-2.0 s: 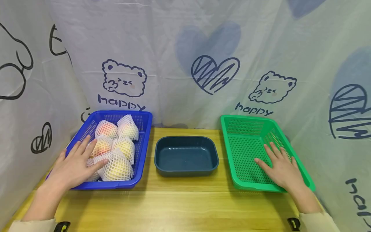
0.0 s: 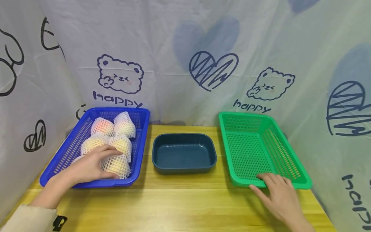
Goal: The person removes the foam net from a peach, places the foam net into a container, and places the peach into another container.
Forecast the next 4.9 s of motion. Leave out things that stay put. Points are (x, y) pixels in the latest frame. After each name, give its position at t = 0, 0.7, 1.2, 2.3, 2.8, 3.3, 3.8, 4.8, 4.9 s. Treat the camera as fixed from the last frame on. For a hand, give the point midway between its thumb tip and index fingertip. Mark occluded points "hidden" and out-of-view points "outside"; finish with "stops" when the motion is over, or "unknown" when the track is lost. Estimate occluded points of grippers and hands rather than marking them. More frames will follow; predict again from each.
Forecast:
yellow peach: (115, 167) (117, 167) (117, 166) (117, 153) (120, 148) (138, 156) (160, 169) (180, 192) (180, 192)
white foam net: (116, 167) (118, 167) (117, 167) (118, 155) (122, 152) (139, 159) (162, 173) (181, 197) (181, 196)
left hand: (125, 163) (127, 164) (128, 164) (126, 149) (128, 144) (145, 151) (166, 165) (186, 189) (186, 188)

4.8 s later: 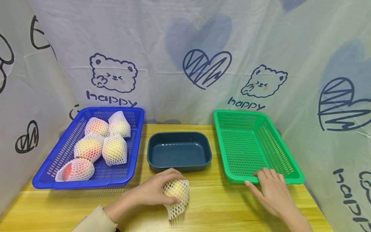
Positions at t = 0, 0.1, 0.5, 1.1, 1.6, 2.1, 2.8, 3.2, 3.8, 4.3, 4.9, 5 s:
yellow peach: (176, 190) (176, 190) (173, 190) (169, 190) (166, 186) stops
white foam net: (177, 195) (177, 194) (174, 194) (170, 193) (165, 189) stops
left hand: (182, 187) (182, 186) (180, 185) (177, 184) (170, 174) (144, 164) (117, 174) (116, 179) (114, 182) stops
right hand: (245, 176) (245, 176) (245, 176) (245, 176) (245, 176) (245, 176) (245, 177) (245, 177) (245, 174) (235, 164) (201, 169) (196, 170)

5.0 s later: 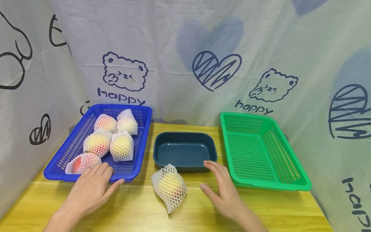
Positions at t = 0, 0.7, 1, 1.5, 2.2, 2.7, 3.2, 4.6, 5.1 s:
yellow peach: (170, 184) (170, 184) (168, 183) (166, 183) (171, 179) (186, 162) (192, 153) (190, 157) (189, 157)
white foam net: (170, 187) (169, 187) (167, 186) (164, 187) (168, 182) (183, 163) (190, 153) (187, 157) (186, 156)
left hand: (119, 177) (119, 177) (119, 177) (120, 177) (120, 176) (120, 176) (125, 171) (184, 149) (185, 149)
right hand: (201, 171) (174, 176) (168, 175) (164, 179) (170, 173) (181, 157) (187, 150) (184, 157) (183, 156)

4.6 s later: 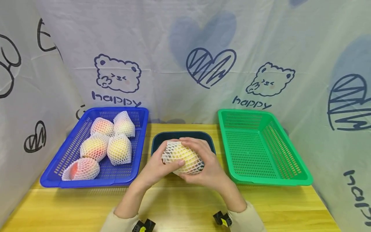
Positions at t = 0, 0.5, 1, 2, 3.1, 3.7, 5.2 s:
yellow peach: (186, 158) (185, 158) (174, 145) (176, 147) (184, 150) (186, 148) (207, 139)
white foam net: (183, 158) (182, 157) (172, 147) (172, 149) (179, 152) (176, 150) (172, 144)
left hand: (181, 149) (181, 149) (168, 141) (169, 142) (176, 144) (173, 143) (166, 137)
right hand: (180, 157) (179, 157) (196, 142) (186, 147) (186, 148) (189, 146) (209, 136)

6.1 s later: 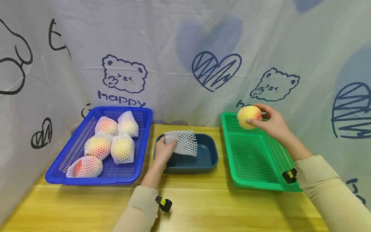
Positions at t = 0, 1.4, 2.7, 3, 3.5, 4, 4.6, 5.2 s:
yellow peach: (249, 117) (234, 132) stops
white foam net: (182, 142) (187, 155) stops
left hand: (174, 138) (177, 149) (179, 136) (174, 136) (152, 147) (139, 161) (131, 162) (128, 144)
right hand: (245, 113) (231, 127) (242, 116) (245, 123) (247, 149) (243, 172) (241, 181) (240, 181)

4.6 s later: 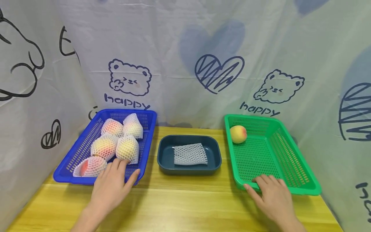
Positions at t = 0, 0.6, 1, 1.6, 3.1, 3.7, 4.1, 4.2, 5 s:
peach wrapped in white foam net: (127, 149) (127, 149) (127, 149) (127, 149) (131, 147) (133, 135) (133, 138) (133, 140) (153, 162)
left hand: (135, 163) (132, 145) (138, 138) (137, 139) (142, 143) (142, 129) (142, 130) (143, 131) (160, 153)

